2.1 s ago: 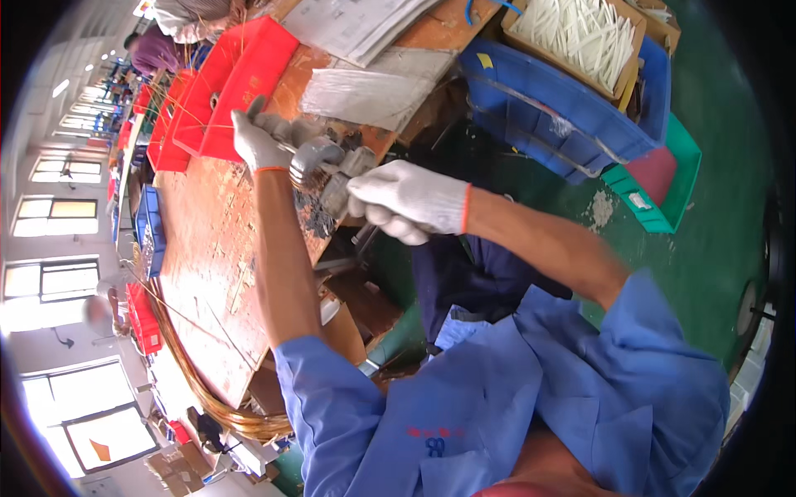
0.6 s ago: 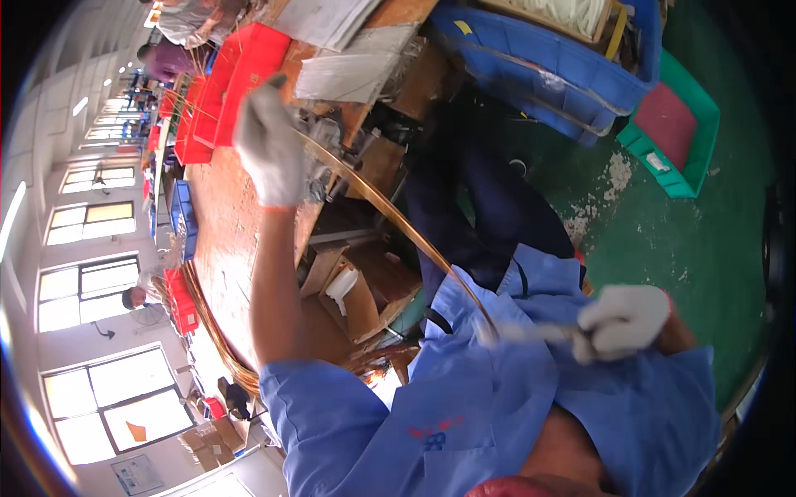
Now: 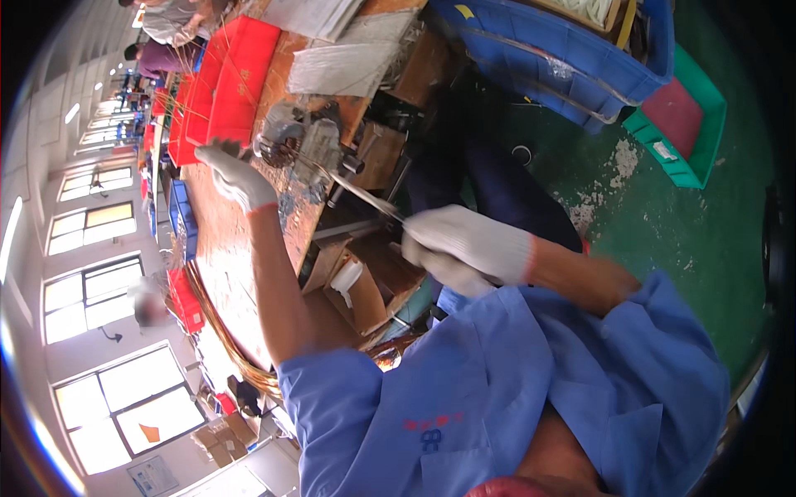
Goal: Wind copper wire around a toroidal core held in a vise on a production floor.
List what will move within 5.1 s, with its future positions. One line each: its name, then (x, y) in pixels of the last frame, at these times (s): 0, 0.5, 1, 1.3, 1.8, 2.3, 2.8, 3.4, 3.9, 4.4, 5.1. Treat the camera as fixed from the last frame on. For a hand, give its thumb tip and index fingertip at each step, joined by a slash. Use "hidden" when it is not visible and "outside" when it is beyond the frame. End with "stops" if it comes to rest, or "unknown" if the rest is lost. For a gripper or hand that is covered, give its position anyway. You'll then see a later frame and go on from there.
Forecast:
copper-wound toroidal core: (281, 139) (281, 139) (281, 139) (281, 139) (281, 139) (281, 139) (281, 139) (281, 139) (281, 139) (288, 142) (225, 210)
hook tool with wrapped shaft: (377, 203) (380, 211) (484, 273) (441, 215) (444, 244) (310, 186) (522, 246) (383, 222) (314, 46) hidden hidden
copper wire strand: (305, 162) (232, 118) (391, 192) (205, 52) (364, 177) (190, 109) (442, 194) (312, 171) (336, 186) (312, 208) (277, 168)
metal vise handle: (353, 165) (353, 165) (353, 165) (353, 165) (353, 165) (353, 165) (353, 165) (353, 165) (353, 165) (345, 189) (353, 177)
left hand: (198, 152)/(224, 136) (187, 87)/(217, 88) (345, 173)/(311, 119) (223, 46)/(248, 59) (324, 145)/(276, 114) (217, 96)/(237, 102) (395, 167)/(373, 151) (216, 120)/(234, 125) (276, 102)/(297, 119) (279, 126)/(272, 134) (188, 183)/(204, 166)
right hand: (415, 232)/(425, 263) (420, 231)/(434, 266) (532, 303)/(534, 324) (485, 234)/(502, 272) (498, 276)/(522, 300) (322, 195)/(337, 225) (555, 268)/(562, 294) (423, 243)/(452, 277) (324, 68)/(372, 103) (323, 192)/(314, 209) (308, 165)/(319, 158)

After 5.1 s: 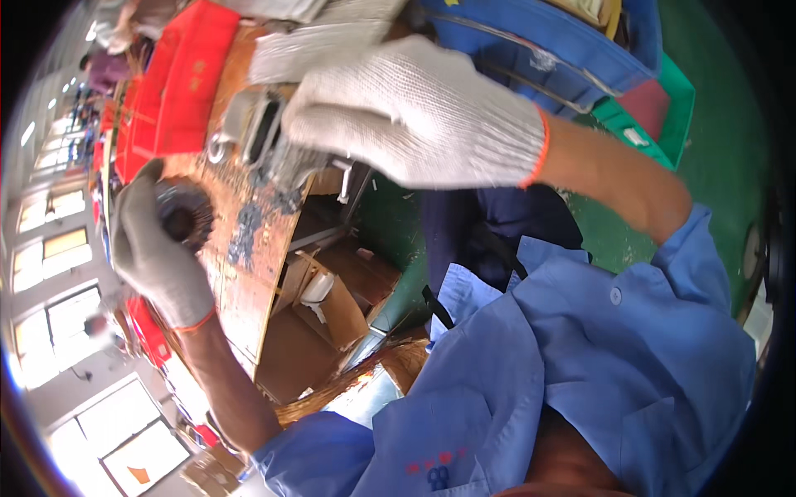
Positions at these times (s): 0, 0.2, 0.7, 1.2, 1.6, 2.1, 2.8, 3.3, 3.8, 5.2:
copper-wound toroidal core: (183, 214) (254, 278) (279, 346) (414, 220) (489, 231) (491, 256) (507, 314) (504, 343) (501, 345) (392, 276)
copper wire strand: (255, 147) (238, 120) (431, 235) (499, 185) (627, 249) (473, 187) (485, 187) (515, 228) (418, 174) (352, 116)
left hand: (133, 183)/(153, 160) (208, 232)/(214, 202) (271, 254)/(290, 258) (385, 174)/(408, 186) (463, 184)/(482, 197) (499, 233)/(487, 231) (492, 276)/(507, 285) (509, 319)/(514, 320) (487, 318)/(497, 329) (373, 272)/(395, 233)
right hand: (305, 138)/(314, 132) (314, 319)/(311, 308) (559, 201)/(556, 207) (705, 337)/(656, 183) (497, 220)/(484, 213) (479, 107)/(469, 133) (502, 204)/(482, 215) (554, 135)/(543, 161) (485, 224)/(474, 252) (449, 228)/(416, 194)

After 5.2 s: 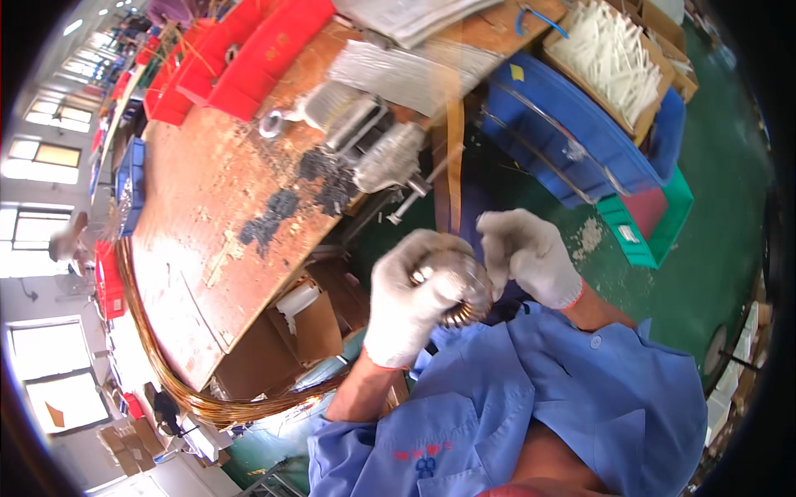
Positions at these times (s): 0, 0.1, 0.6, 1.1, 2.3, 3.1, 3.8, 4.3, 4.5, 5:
copper-wound toroidal core: (454, 288) (378, 229) (204, 72) hidden hidden hidden (212, 85) (212, 85) hidden hidden
brown tape roll: (504, 215) (504, 215) (504, 215) (504, 215) (490, 182) outside outside outside hidden hidden
bare grey toroidal core: (271, 124) (271, 124) (271, 124) (271, 124) (271, 124) (271, 124) (271, 123) (266, 144) (298, 129) (335, 129)
copper wire strand: (454, 149) (225, 64) (189, 46) hidden hidden hidden hidden hidden hidden hidden
metal vise handle: (424, 184) (424, 184) (424, 184) (424, 184) (424, 184) (424, 184) (424, 184) (415, 182) (401, 192) (407, 186)
left hand: (464, 274)/(459, 255) (374, 198)/(371, 193) (200, 73)/(190, 74) (251, 131)/(263, 124) (319, 123)/(303, 117) (314, 122)/(298, 122) (282, 132)/(264, 126) (257, 128)/(279, 132) (297, 107)/(306, 117) (319, 132)/(336, 119)
right hand: (502, 263)/(483, 229) (506, 222)/(487, 205) (504, 228)/(492, 237) (540, 220)/(531, 223) (498, 194)/(502, 183) outside (407, 83)/(409, 74) (443, 107)/(427, 122) (423, 158)/(424, 167) (351, 383)/(350, 378)

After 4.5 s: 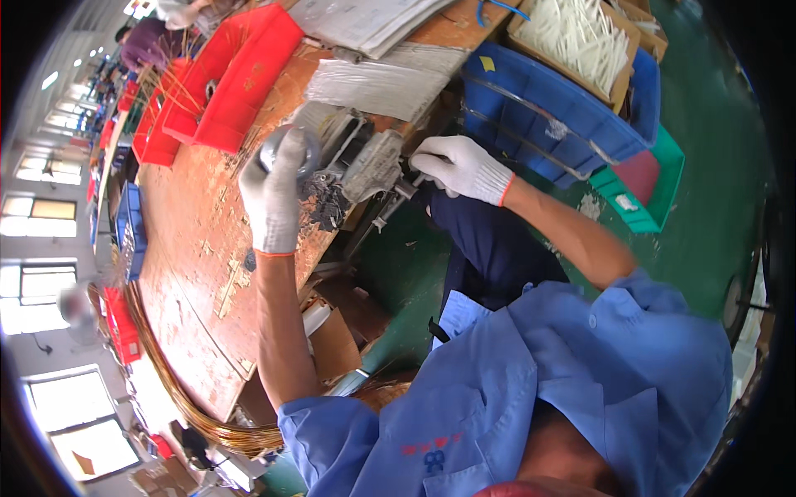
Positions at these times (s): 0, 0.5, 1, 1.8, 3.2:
bare grey toroidal core: (291, 152) (329, 146) (334, 147) stops
metal vise handle: (400, 199) (405, 193) (375, 201) (384, 220) (422, 166)
left hand: (287, 130)/(297, 138) (313, 152)/(327, 137) (329, 152)/(333, 136) (299, 255)/(335, 272) (267, 427)/(274, 429)
right hand: (417, 163)/(418, 172) (378, 393)/(376, 388) (411, 200)/(412, 189) (442, 250)/(431, 260) (476, 261)/(470, 268)

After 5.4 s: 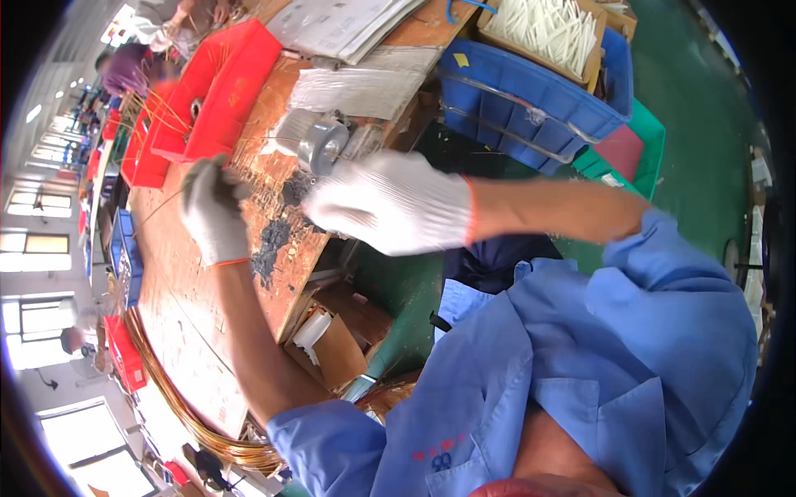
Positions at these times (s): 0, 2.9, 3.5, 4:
copper wire strand: (168, 201) (599, 250) (448, 174) (502, 131)
right hand: (332, 218)/(321, 200) (611, 102)/(601, 114) (547, 119)/(537, 125) (505, 168)/(492, 187)

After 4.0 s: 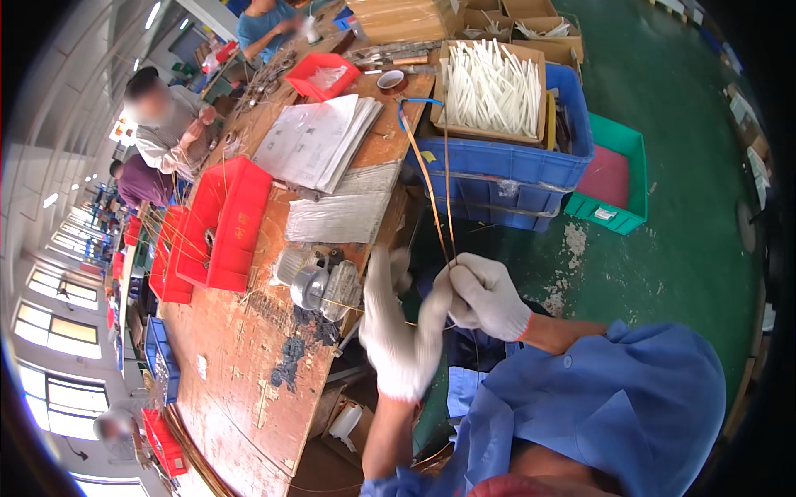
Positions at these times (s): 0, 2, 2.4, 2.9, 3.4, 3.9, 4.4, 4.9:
hook tool with wrapped shaft: hidden hidden hidden hidden hidden hidden (276, 185) (280, 154)
copper wire strand: (442, 242) (428, 265) (433, 352) (429, 355) (396, 346) (332, 301) (275, 257) (323, 307)
left hand: (439, 293)/(396, 259) (318, 285)/(296, 269) (326, 285)/(302, 267) (328, 289)/(312, 266) (324, 282)/(309, 259) (326, 275)/(308, 269) (297, 295)/(325, 281) (291, 289)/(306, 274)
right hand: (453, 270)/(445, 289) (665, 307)/(668, 302) (352, 341)/(338, 336) (341, 344)/(331, 330) (374, 307)/(364, 296) (339, 370)/(338, 361) (295, 203)/(306, 198) (289, 170)/(282, 164)

